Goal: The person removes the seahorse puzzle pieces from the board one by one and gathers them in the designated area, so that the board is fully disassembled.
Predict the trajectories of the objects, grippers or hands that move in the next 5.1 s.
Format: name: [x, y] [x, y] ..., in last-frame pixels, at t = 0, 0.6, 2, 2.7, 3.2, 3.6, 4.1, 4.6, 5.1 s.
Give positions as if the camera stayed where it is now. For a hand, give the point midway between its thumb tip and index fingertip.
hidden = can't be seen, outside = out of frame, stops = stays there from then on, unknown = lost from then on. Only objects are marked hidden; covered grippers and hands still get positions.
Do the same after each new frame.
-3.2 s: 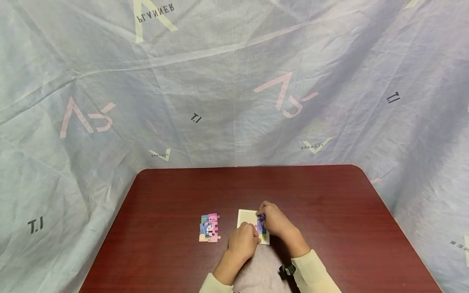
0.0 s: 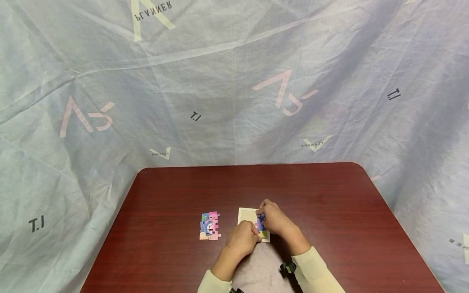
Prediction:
yellow and blue puzzle piece: [262, 234] [258, 233] [244, 233] [234, 233] [228, 235] [224, 234] [224, 234] [224, 233] hidden
left hand: [261, 239] [256, 238] [242, 239] [233, 239] [227, 240] [224, 238] [222, 237] [226, 236] [235, 236]

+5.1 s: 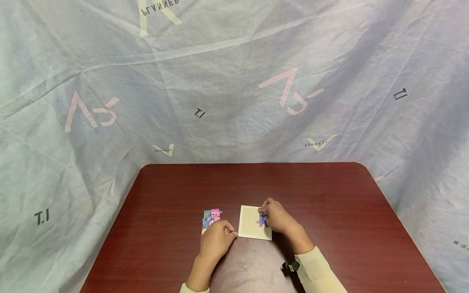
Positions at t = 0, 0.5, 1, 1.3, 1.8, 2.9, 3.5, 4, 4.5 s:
left hand: [237, 234] [246, 233] [253, 228] [258, 228] [262, 226] stops

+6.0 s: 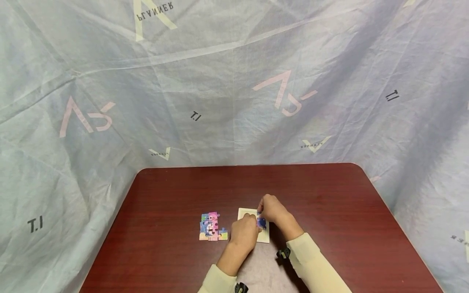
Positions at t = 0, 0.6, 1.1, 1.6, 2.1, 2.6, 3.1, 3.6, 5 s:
blue puzzle piece with pink tab: [262, 225] [261, 226] [261, 229] [260, 231] [260, 231] [252, 229] [245, 229] [237, 228] [222, 223]
left hand: [260, 227] [259, 229] [260, 232] [259, 234] [259, 234] [251, 232] [245, 231] [237, 231] [221, 226]

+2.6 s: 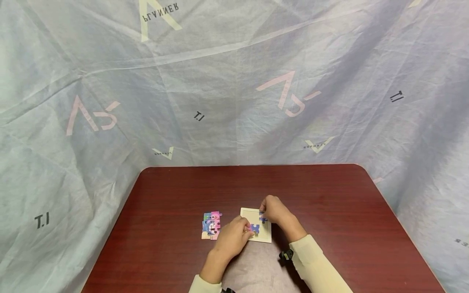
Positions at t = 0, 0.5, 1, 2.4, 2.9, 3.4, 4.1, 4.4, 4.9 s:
blue puzzle piece with pink tab: [254, 229] [247, 229] [239, 228] [224, 222] stops
left hand: [254, 232] [247, 231] [240, 230] [223, 225] [224, 225] [224, 225] [232, 225] [239, 226] [252, 228]

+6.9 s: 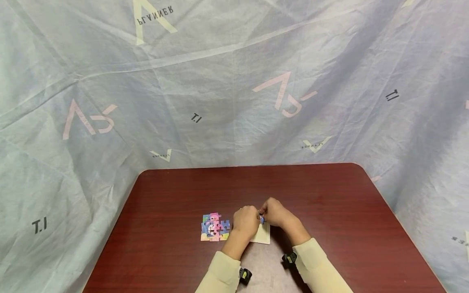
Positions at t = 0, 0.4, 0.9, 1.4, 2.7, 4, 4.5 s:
blue-purple corner puzzle piece: [262, 219] [262, 219] [262, 220] [261, 220] [257, 221] [234, 217] [224, 215]
left hand: [260, 221] [260, 222] [261, 222] [260, 224] [256, 225] [233, 220] [223, 217]

